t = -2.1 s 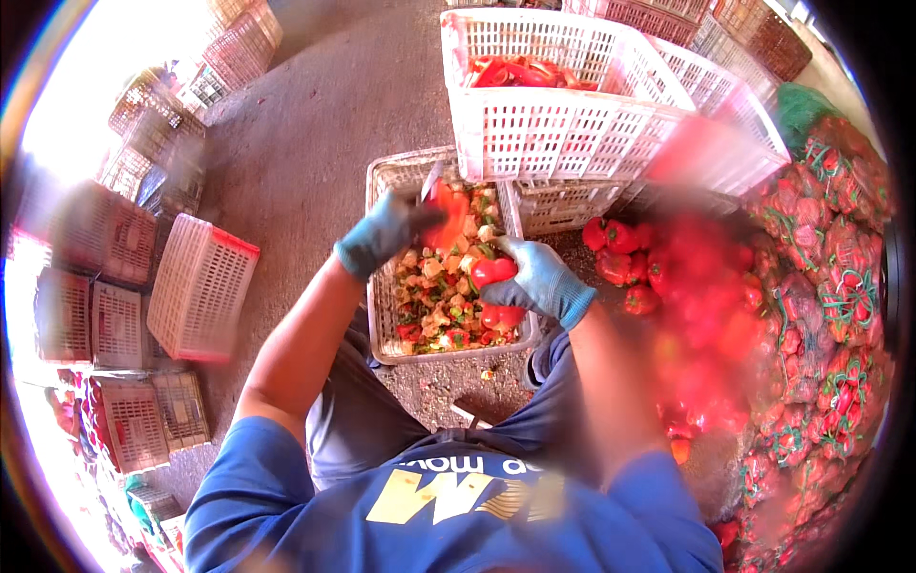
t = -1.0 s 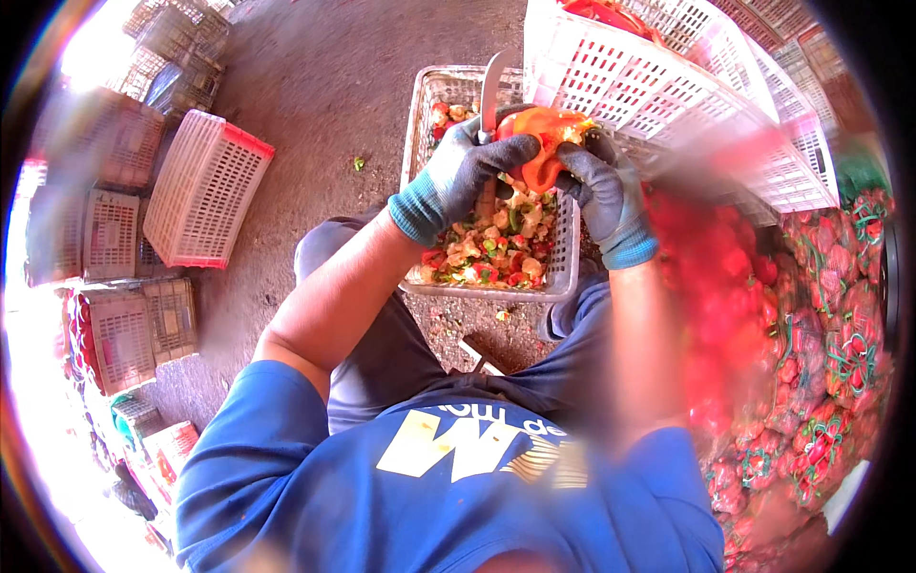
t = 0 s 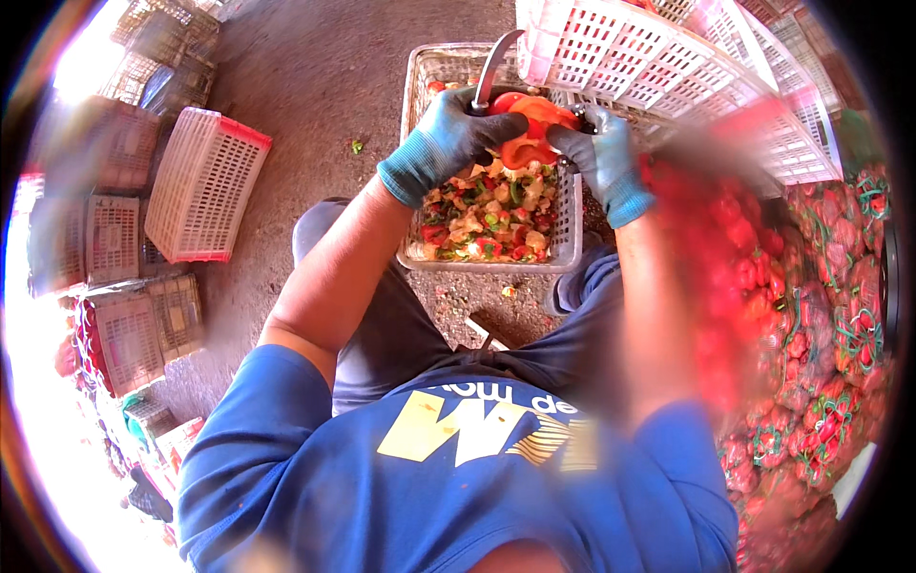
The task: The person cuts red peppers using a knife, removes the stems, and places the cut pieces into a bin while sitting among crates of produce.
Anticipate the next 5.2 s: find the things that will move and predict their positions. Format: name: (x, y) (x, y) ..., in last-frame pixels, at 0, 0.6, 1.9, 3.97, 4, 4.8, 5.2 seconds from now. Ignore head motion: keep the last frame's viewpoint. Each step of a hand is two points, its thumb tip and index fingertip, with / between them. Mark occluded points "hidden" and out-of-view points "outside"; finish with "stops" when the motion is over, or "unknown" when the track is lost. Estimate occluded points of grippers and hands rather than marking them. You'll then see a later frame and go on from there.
curved knife with wooden handle: (484, 92) (454, 85) (449, 97) (530, 129) (529, 129) (538, 141) (567, 113)
red pepper half with stem: (530, 129) (510, 133) (503, 151) hidden hidden hidden hidden
orange-red bell pepper: hidden hidden hidden (682, 305) (682, 304) (673, 253) (621, 155)
left hand: (528, 120)/(521, 113) (498, 112)/(498, 114) (481, 112)/(476, 107) (549, 159)/(545, 146) (549, 159)/(544, 145) (562, 169)/(558, 157) (597, 120)/(597, 138)
right hand: (545, 129)/(554, 108) (561, 144)/(553, 118) (515, 144)/(495, 130) (682, 306)/(704, 308) (682, 305)/(702, 307) (685, 272)/(682, 269) (672, 152)/(648, 139)

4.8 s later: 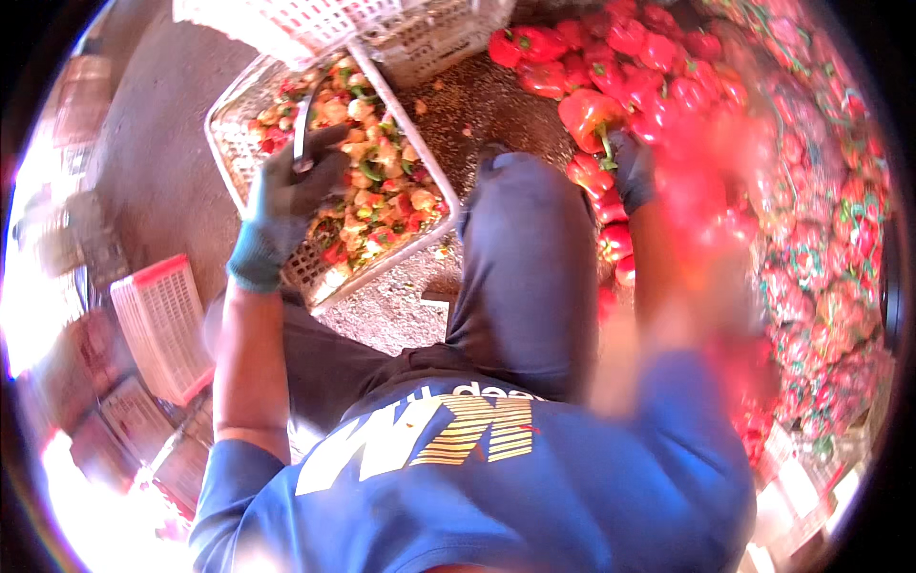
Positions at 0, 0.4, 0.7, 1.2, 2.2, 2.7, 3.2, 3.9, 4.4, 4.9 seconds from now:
curved knife with wooden handle: (301, 148) (255, 133) (175, 187) (200, 162) (283, 135) (313, 111) (319, 111) (283, 139) (304, 132) (237, 158)
orange-red bell pepper: (588, 117) (352, 108) (189, 117) (229, 89) (247, 97) (303, 74) (311, 57) (265, 103) (286, 109) (297, 108)
left hand: (340, 155)/(343, 136) (257, 129)/(320, 112) (152, 168)/(204, 122) (201, 148)/(251, 111) (312, 146)/(327, 139) (341, 120)/(358, 122) (347, 122)/(351, 118) (296, 144)/(290, 122) (314, 146)/(312, 144) (274, 168)/(256, 123)
right hand: (613, 131)/(609, 129) (414, 43)/(393, 47) (231, 21)/(228, 25) (205, 113)/(242, 20) (227, 151)/(254, 21) (291, 46)/(316, 16) (317, 9)/(315, 10) (239, 101)/(292, 32) (262, 121)/(291, 64) (284, 101)/(309, 64)

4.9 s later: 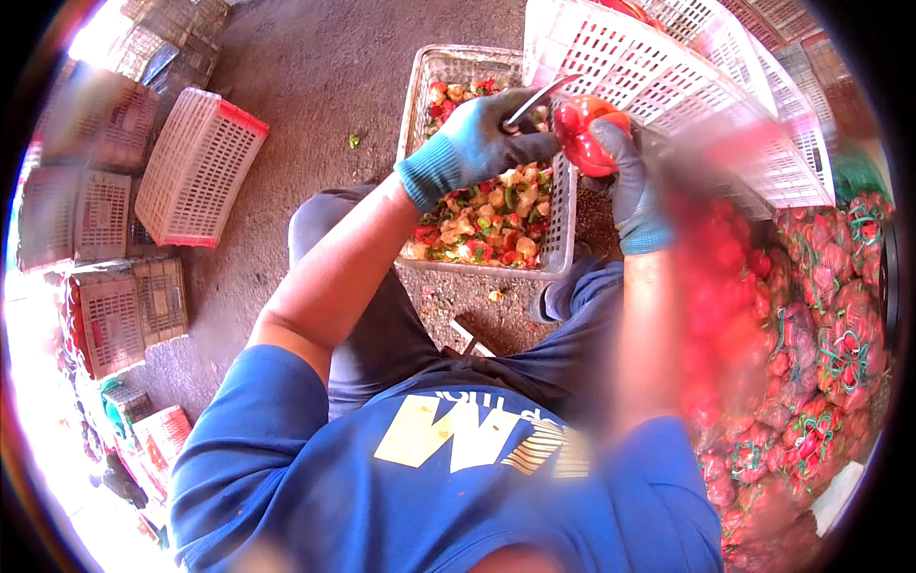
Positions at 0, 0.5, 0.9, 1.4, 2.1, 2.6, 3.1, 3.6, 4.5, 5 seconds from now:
curved knife with wooden handle: (520, 113) (481, 76) (479, 69) (460, 59) (392, 43) (399, 33) (402, 29) (421, 33) (542, 94) (508, 61)
orange-red bell pepper: (590, 135) (564, 125) (562, 125) (518, 98) (456, 59) (467, 50) (463, 31) (489, 44) (557, 89) (563, 98)
red pepper half: hidden hidden hidden (606, 167) (612, 142) (680, 36) (600, 105) outside hidden hidden
pepper core with green stem: hidden (560, 123) (552, 125) (537, 122) (481, 72) (493, 61) (493, 33) (518, 46) (579, 95) (608, 123)
left hand: (554, 150)/(545, 109) (522, 96)/(521, 100) (518, 96)/(515, 86) (506, 78)/(497, 84) (439, 46)/(437, 48) (442, 41)/(443, 45) (442, 23)/(445, 34) (468, 34)/(467, 38) (556, 95)/(544, 66) (547, 76)/(540, 87)
right hand: (604, 128)/(600, 114) (621, 155)/(593, 98) (621, 162)/(591, 100) (644, 183)/(578, 113) (663, 142)/(607, 108) (720, 30)/(675, 11) (557, 119)/(602, 60) outside (547, 102)/(564, 90) (601, 127)/(590, 90)

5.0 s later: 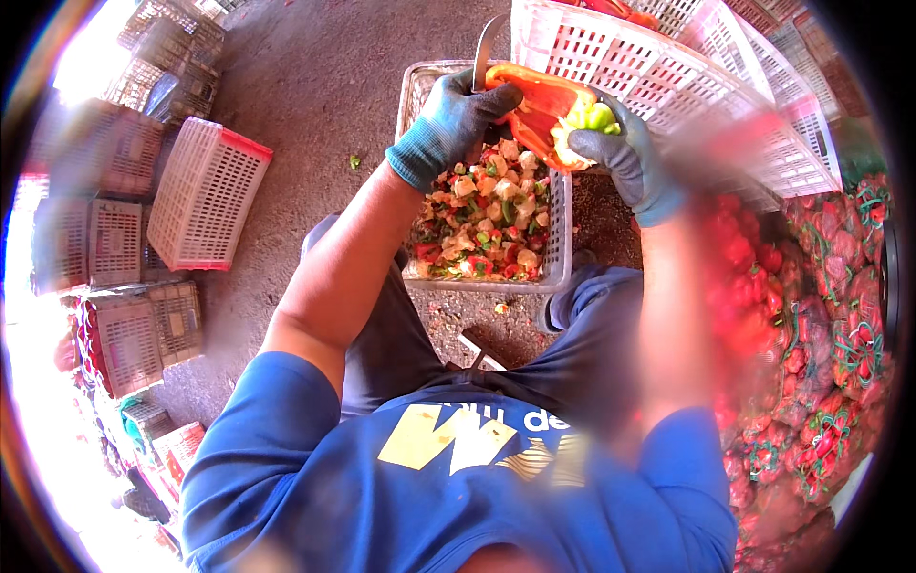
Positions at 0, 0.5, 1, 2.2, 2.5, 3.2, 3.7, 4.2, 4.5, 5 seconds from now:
curved knife with wooden handle: (479, 77) (437, 70) (441, 83) (522, 124) (479, 85) (501, 96) (490, 90) (482, 82) (461, 74) (488, 92)
orange-red bell pepper: (538, 109) (501, 76) (500, 81) hidden hidden hidden hidden hidden hidden hidden
pepper core with green stem: (587, 130) (603, 129) (596, 148) (609, 114) (548, 88) (543, 136) (548, 127) (548, 118) (568, 128) (565, 107)
left hand: (519, 89)/(516, 100) (473, 75)/(486, 83) (457, 76)/(484, 78) (546, 114)/(571, 136) (517, 90)/(515, 75) (540, 119)/(544, 102) (539, 104)/(539, 114) (531, 93)/(534, 95) (496, 73)/(509, 82) (533, 90)/(540, 85)
right hand: (577, 136)/(567, 97) (607, 128)/(597, 85) (578, 160)/(583, 110) (617, 125)/(599, 73) (565, 95)/(559, 87) (551, 130)/(547, 118) (555, 126)/(554, 109) (564, 116)/(556, 102) (583, 115)/(571, 99) (586, 103)/(582, 82)

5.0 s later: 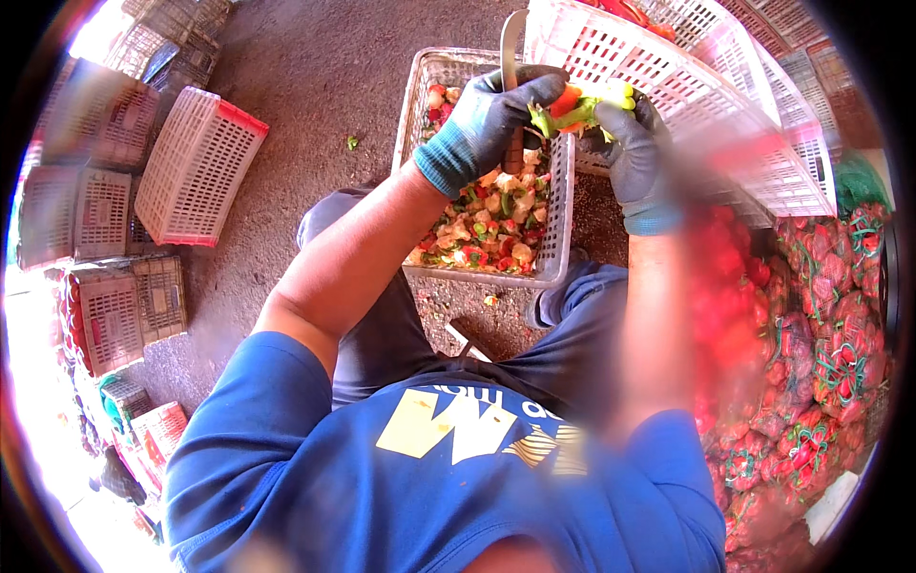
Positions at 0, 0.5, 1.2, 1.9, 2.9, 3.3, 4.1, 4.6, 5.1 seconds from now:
curved knife with wooden handle: (510, 83) (511, 82) (439, 55) outside (391, 92) (360, 68) (346, 80) (425, 90) (547, 126)
pepper core with green stem: (584, 107) (580, 111) (568, 123) hidden hidden hidden hidden hidden hidden
red bell pepper: hidden hidden hidden hidden (616, 401) (616, 401) (588, 395) (670, 337) (617, 148)
left hand: (557, 87)/(561, 83) (555, 98)/(563, 92) (491, 78)/(491, 65) (527, 5)/outside (409, 114)/(407, 107) (380, 87)/(382, 82) (365, 99)/(369, 92) (511, 152)/(507, 137) (578, 139)/(585, 144)
right hand: (606, 105)/(602, 85) (602, 102)/(589, 91) (578, 124)/(585, 109) (587, 129)/(600, 111) (592, 380)/(593, 389) (598, 393)/(602, 411) (596, 392)/(602, 403) (684, 354)/(686, 335) (653, 169)/(666, 118)

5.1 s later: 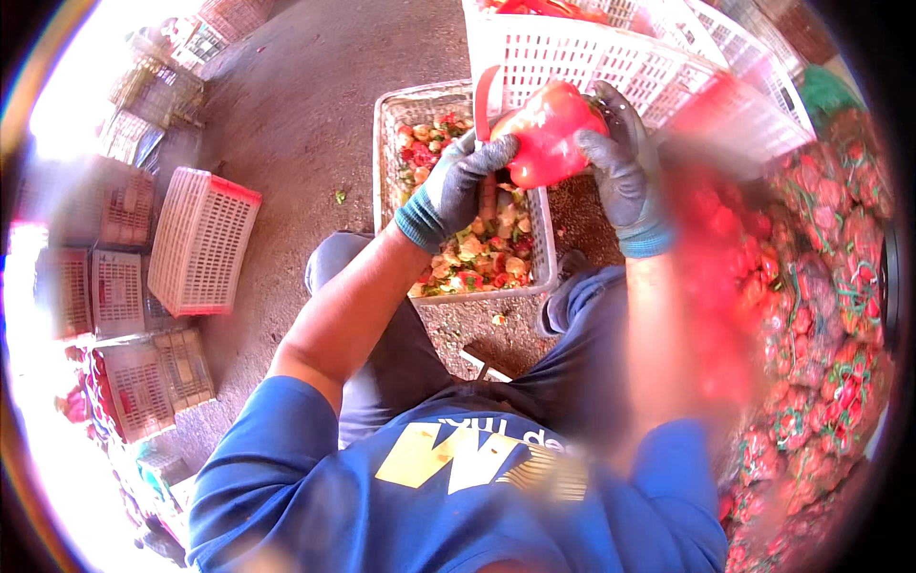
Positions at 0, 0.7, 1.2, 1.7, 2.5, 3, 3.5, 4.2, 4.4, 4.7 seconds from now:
curved knife with wooden handle: (482, 136) (497, 132) (510, 155) (515, 161) (527, 171) (529, 182) (535, 180) (488, 134) (482, 133) (438, 110)
red bell pepper: (550, 136) (579, 133) (563, 136) (566, 152) (573, 150) (582, 152) (563, 145) (568, 158) (549, 162) (537, 169)
left hand: (510, 139)/(525, 142) (524, 144)/(529, 142) (528, 168)/(524, 174) (532, 184)/(526, 188) (542, 191)/(529, 207) (543, 204)/(528, 220) (550, 200)/(539, 208) (527, 157)/(520, 129) (522, 154)/(519, 129) (478, 120)/(481, 122)
right hand: (582, 142)/(590, 92) (575, 137)/(614, 104) (542, 150)/(595, 106) (555, 146)/(599, 120) (597, 129)/(589, 132) (597, 130)/(596, 130) (592, 128)/(568, 135) (597, 137)/(578, 132) (580, 140)/(563, 135) (576, 162)/(552, 142)

